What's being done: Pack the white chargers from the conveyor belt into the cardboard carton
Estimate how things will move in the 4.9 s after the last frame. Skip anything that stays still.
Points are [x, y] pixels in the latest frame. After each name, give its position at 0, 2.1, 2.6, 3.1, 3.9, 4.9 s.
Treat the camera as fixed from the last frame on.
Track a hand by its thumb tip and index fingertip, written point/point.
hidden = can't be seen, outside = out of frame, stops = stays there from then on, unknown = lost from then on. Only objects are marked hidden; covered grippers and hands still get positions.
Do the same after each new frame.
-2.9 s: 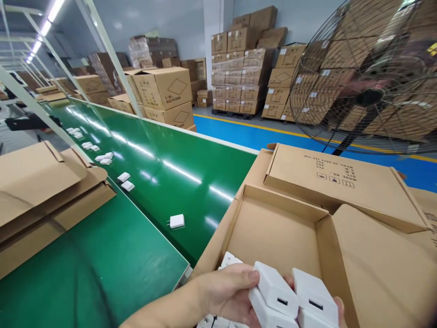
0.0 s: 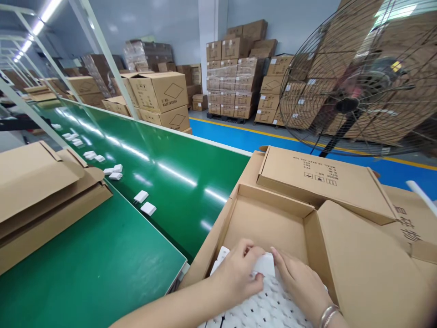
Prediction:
white charger: [148, 209] [298, 310] [253, 248] hidden hidden hidden
white charger: [141, 196] [141, 196] [141, 196] [141, 196] [236, 316] [250, 249]
left hand: [259, 283]/[268, 260] outside/[301, 298] [252, 260]/[258, 248] [219, 232]/[226, 230] [242, 327]/[265, 311] [257, 262]/[257, 253]

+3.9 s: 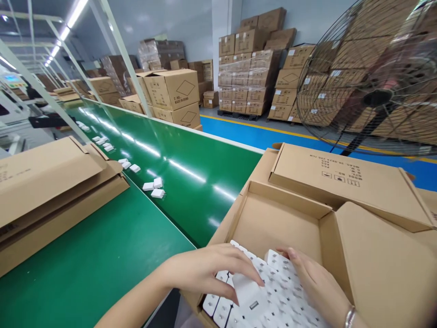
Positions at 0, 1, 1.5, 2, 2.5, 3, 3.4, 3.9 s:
white charger: [249, 295] [260, 243] hidden hidden hidden hidden hidden hidden
white charger: [158, 193] [158, 193] [184, 207] [211, 221] hidden [267, 298] hidden hidden
left hand: [252, 313]/[275, 302] [267, 258]/[266, 250] [176, 209]/[187, 207] [207, 228]/[215, 219] [259, 254]/[273, 256] [250, 251]/[278, 288] [264, 265]/[264, 248] [241, 236]/[252, 232]
right hand: [288, 253]/[275, 257] [287, 252]/[276, 261] [287, 254]/[276, 264] [285, 255]/[274, 262] [284, 255]/[277, 268] [285, 256]/[275, 263] [285, 257]/[277, 268] [286, 256]/[285, 274]

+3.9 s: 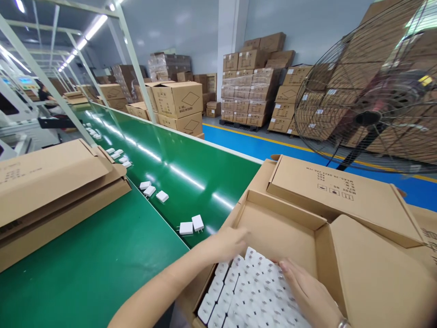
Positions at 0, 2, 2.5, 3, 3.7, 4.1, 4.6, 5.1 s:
pair of white chargers: [192, 225] [241, 251] [242, 259] [256, 250] hidden hidden hidden hidden
white charger: [145, 185] [145, 185] [145, 185] [145, 185] [145, 185] [145, 185] [178, 221] [165, 206]
pair of white chargers: [156, 193] [156, 193] [156, 193] [156, 193] [156, 193] [156, 193] [189, 237] [184, 244]
left hand: [238, 243]/[249, 240] [254, 267]/[255, 248] [257, 280]/[263, 258] [240, 253]/[265, 244] unknown

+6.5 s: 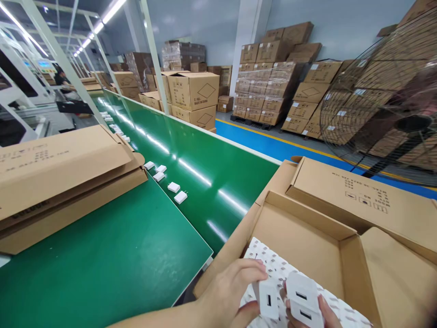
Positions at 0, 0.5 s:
white charger: [268, 299] [278, 291]
pair of white chargers: [284, 276] [317, 299]

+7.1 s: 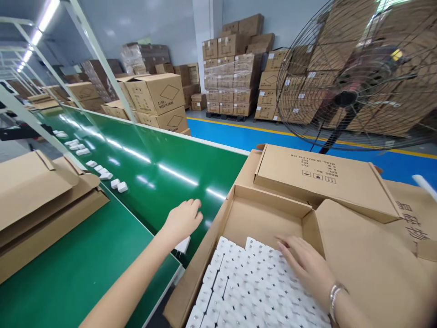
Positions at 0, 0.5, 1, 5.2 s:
white charger: [183, 244] [209, 244] [226, 283] hidden
left hand: [199, 216]/[202, 214] [211, 251]/[215, 237] [228, 292]/[233, 270] [234, 281]/[240, 259]
right hand: [280, 250]/[275, 249] [289, 250]/[286, 238] [294, 256]/[286, 243] unknown

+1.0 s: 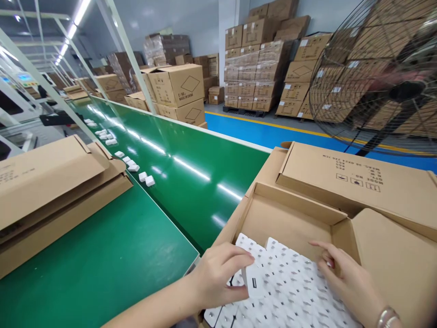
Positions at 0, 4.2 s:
pair of white chargers: [146, 179] [265, 285]
left hand: [249, 289]/[255, 267] [257, 279]/[266, 258]

